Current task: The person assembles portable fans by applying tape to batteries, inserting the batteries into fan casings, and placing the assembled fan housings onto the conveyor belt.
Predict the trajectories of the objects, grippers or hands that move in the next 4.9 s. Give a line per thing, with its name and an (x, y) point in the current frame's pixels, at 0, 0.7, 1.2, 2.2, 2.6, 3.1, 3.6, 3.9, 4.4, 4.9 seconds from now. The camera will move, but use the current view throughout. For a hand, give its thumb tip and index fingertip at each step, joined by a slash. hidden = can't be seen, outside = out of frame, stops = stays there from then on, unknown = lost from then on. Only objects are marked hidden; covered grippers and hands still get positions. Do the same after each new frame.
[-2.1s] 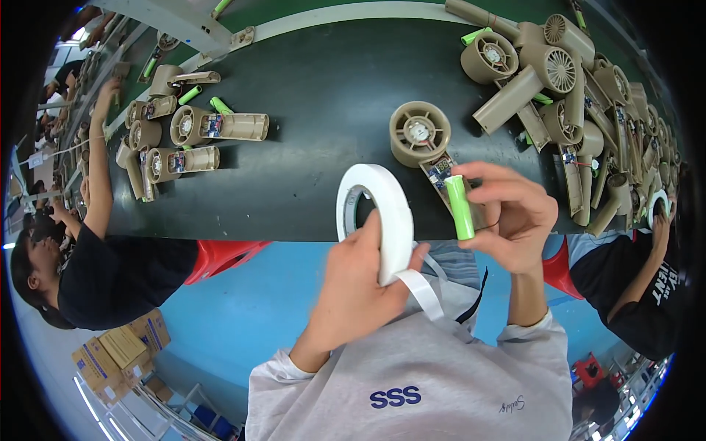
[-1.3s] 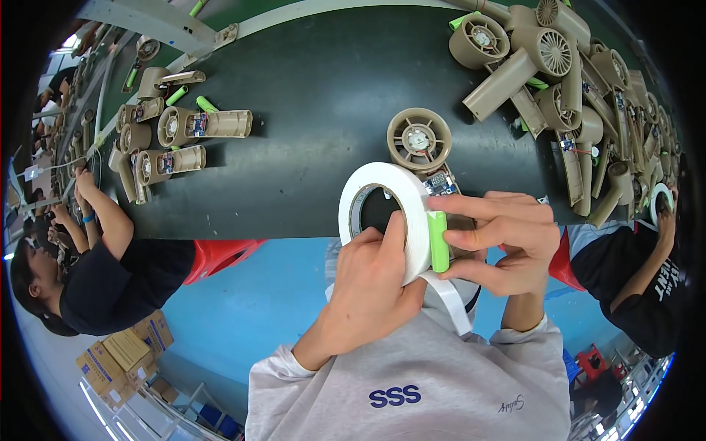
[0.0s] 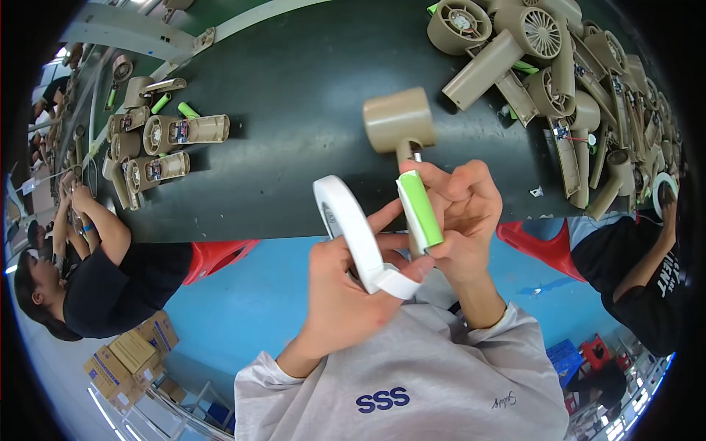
white tape roll: (349, 234) (334, 250) (334, 255) (238, 232) (204, 332) (305, 299) (360, 177) (345, 159) (374, 166) (351, 162)
beige fan casing: (406, 149) (407, 170) (421, 153) outside stops
green battery: (420, 208) (405, 222) (415, 219) outside stops
beige fan casing: (185, 131) (185, 131) (185, 131) (185, 131) (185, 131) (316, 118) (376, 132) (424, 118) (431, 103) (428, 160)
green battery: (188, 110) (188, 110) (188, 110) (188, 110) (188, 110) (301, 124) (456, 172) (448, 178) (433, 190) (417, 202)
left hand: (422, 266)/(401, 200) (397, 275)/(391, 208) (401, 276)/(387, 204) (298, 241)/(266, 211) (231, 292)/(217, 307) (356, 288)/(338, 303) (421, 201)/(404, 186) (414, 177)/(381, 170) (447, 184)/(411, 172) (413, 194)/(400, 182)
right hand: (410, 261)/(443, 198) (414, 255)/(427, 221) (464, 232)/(447, 194) (321, 272)/(337, 269) (254, 216)/(247, 192) (337, 141)/(327, 97) (441, 184)/(425, 141) (442, 173)/(446, 153) (438, 131)/(421, 123) (436, 188)/(424, 164)

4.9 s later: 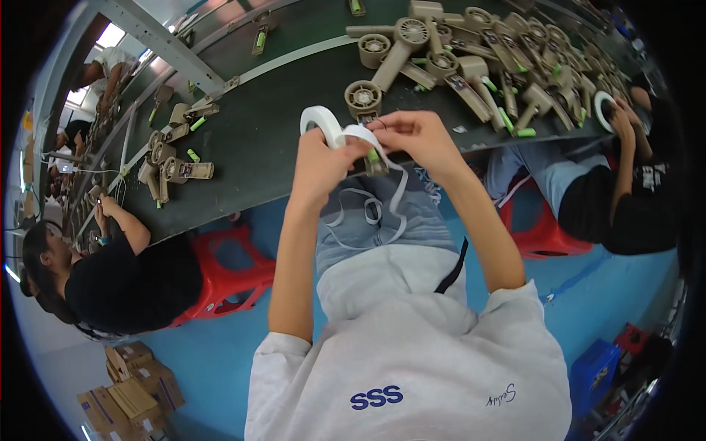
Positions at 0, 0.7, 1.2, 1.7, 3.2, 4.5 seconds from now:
white tape roll: (322, 130) (310, 143) (335, 173) (340, 172) (325, 200) (306, 187)
beige fan casing: (367, 119) (351, 94) (356, 98) (350, 103) (348, 109) (307, 6)
green battery: (373, 158) (353, 125) (356, 122) (348, 127) (347, 123) (306, 13)
left hand: (365, 145)/(356, 142) (355, 150)/(329, 159) (376, 188)/(355, 163) (368, 202)/(357, 166) (378, 206)/(365, 166) (352, 188)/(333, 182)
right hand: (378, 135)/(369, 128) (383, 173)/(357, 129) (389, 171)/(378, 138) (379, 178)/(376, 153) (387, 181)/(377, 156) (309, 22)/(315, 30)

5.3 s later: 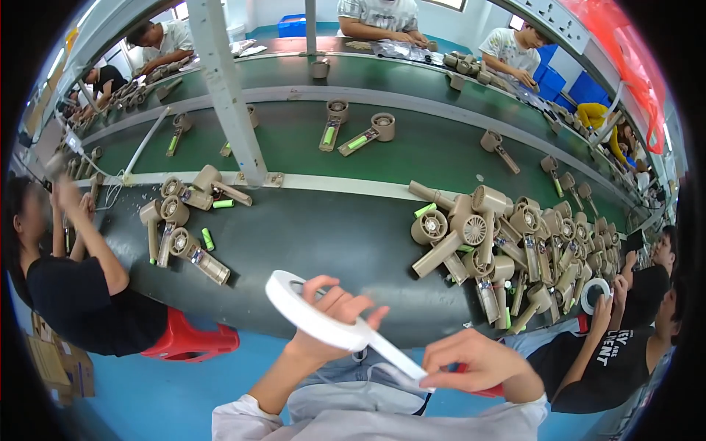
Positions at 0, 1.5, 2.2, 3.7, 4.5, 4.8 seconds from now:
white tape roll: (314, 311) (332, 311) (351, 325) (346, 328) (351, 341) (348, 341)
beige fan casing: (499, 150) (384, 270) (389, 271) (392, 279) (392, 283) (400, 288)
green battery: hidden hidden (379, 327) (383, 327) (406, 324) (410, 331)
left hand: (377, 307)/(366, 306) (368, 325)/(360, 317) (389, 334)/(367, 346) (375, 357)/(372, 332) (392, 364)/(379, 335) (394, 360)/(387, 326)
right hand: (428, 385)/(433, 380) (381, 300)/(392, 289) (394, 332)/(393, 328) (389, 344)/(388, 323) (407, 347)/(412, 319) (413, 352)/(417, 327)

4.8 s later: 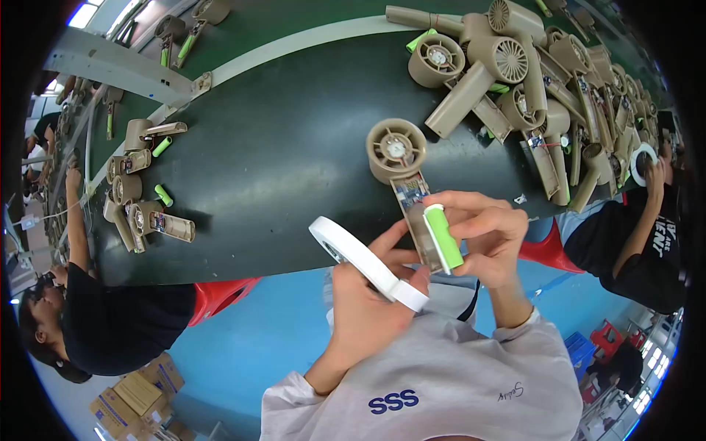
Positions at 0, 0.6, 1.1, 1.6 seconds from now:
white tape roll: (359, 259) (359, 254) (362, 264) (351, 279)
beige fan casing: (408, 187) (412, 188) (433, 195) (429, 198)
green battery: (443, 237) (423, 233) (430, 237) (422, 246)
left hand: (428, 275)/(409, 223) (419, 276)/(408, 232) (417, 279)/(408, 236) (405, 286)/(401, 242)
right hand: (452, 270)/(453, 230) (436, 259)/(432, 241) (467, 216)/(455, 192) (429, 242)/(446, 202)

